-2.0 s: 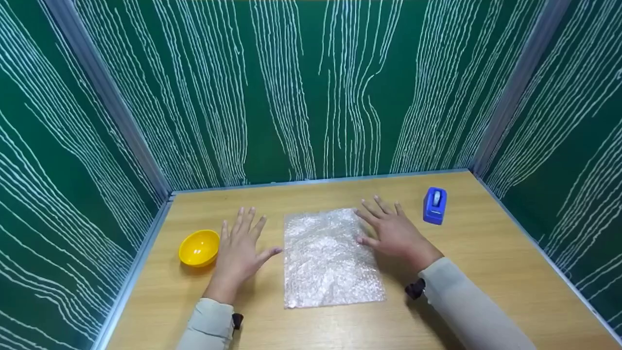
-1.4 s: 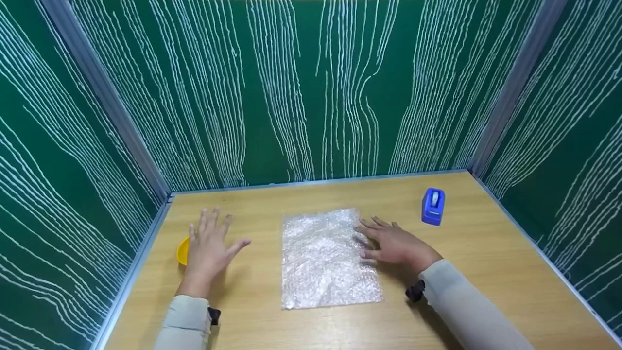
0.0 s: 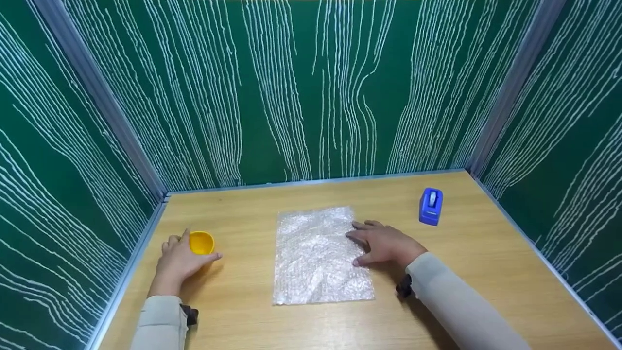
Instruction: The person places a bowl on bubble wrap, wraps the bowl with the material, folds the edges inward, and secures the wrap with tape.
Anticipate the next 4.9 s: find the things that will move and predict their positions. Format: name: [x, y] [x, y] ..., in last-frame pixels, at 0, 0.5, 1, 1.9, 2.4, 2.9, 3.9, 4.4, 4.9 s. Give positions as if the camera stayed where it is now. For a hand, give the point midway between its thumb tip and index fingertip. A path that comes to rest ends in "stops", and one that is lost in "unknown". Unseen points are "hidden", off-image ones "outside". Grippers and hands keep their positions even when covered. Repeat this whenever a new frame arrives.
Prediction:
yellow bowl: [198, 246] [198, 246] [212, 239] [278, 234] [302, 236] [315, 240] stops
left hand: [216, 239] [212, 245] [230, 240] [295, 230] [319, 233] [331, 237] stops
right hand: [361, 247] [361, 248] [361, 248] [361, 248] [359, 249] [360, 249] [360, 249] [369, 246] [374, 274]

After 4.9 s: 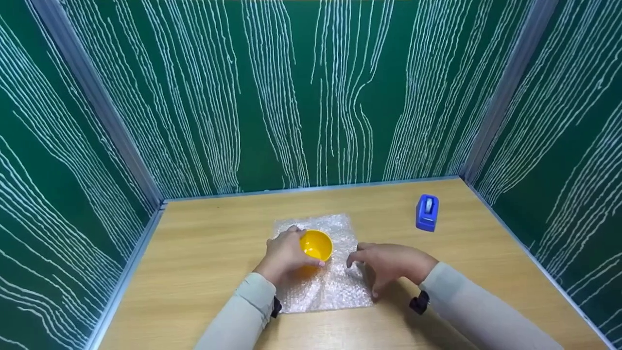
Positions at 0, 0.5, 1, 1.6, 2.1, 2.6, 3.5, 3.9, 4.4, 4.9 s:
bubble wrap sheet: [322, 265] [321, 266] [318, 267] [316, 268] [313, 263] [309, 258] [310, 253] stops
left hand: [328, 246] [327, 245] [327, 247] [328, 247] [322, 227] [321, 230] [317, 232] stops
right hand: [372, 280] [372, 288] [371, 278] [359, 260] [345, 244] [333, 235] [355, 216] [355, 220] [357, 224] [358, 218]

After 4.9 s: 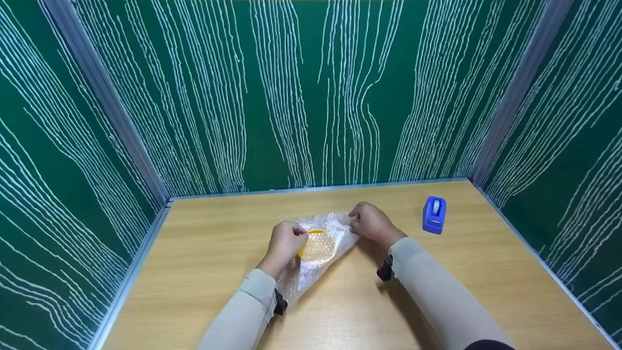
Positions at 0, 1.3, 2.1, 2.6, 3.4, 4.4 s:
bubble wrap sheet: [315, 252] [310, 256] [308, 259] [302, 260] stops
left hand: [320, 234] [319, 234] [319, 232] [289, 221] [292, 224] [305, 215]
right hand: [364, 219] [335, 228] [335, 255] stops

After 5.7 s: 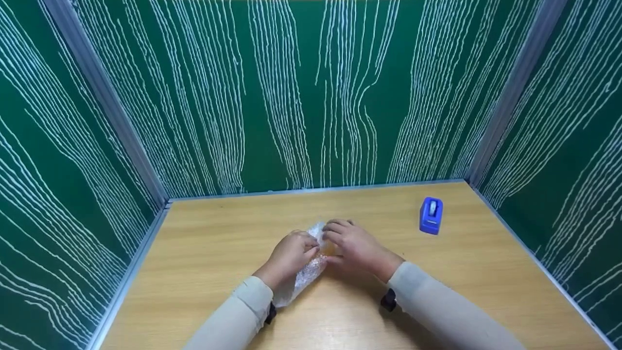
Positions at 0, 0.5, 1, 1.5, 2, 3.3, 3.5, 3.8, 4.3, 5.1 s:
bubble wrap sheet: [311, 262] [310, 263] [308, 262] [305, 261] [305, 261] [306, 258] [308, 255] [311, 251] stops
left hand: [333, 247] [332, 248] [322, 254] [306, 258] [296, 280] [302, 272] [308, 260] [315, 246] [318, 237] [319, 242]

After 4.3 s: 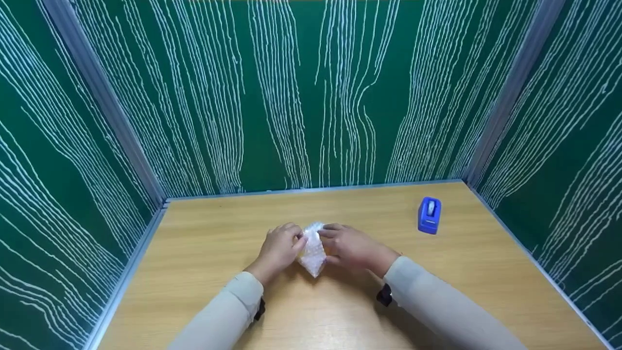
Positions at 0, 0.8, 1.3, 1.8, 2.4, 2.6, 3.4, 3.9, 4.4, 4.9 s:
left hand: [317, 237] [318, 241] [308, 245] [300, 242] [315, 244] [329, 256] stops
right hand: [329, 247] [331, 254] [333, 257] [332, 257] [331, 256] [331, 256] [402, 200] [446, 196] [453, 210] [450, 212]

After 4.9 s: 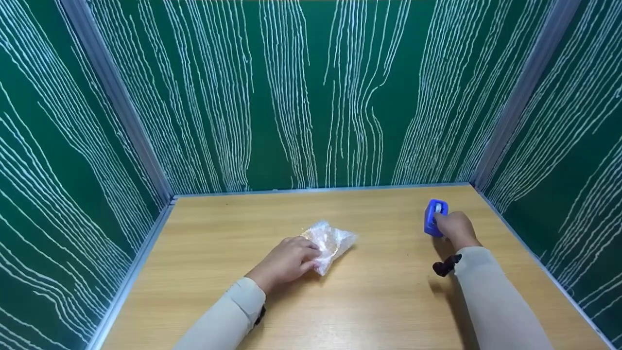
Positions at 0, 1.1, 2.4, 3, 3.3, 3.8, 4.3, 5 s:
right hand: [457, 215] [461, 217] [460, 215] [458, 216] [457, 218] [451, 221] [439, 224] [437, 226]

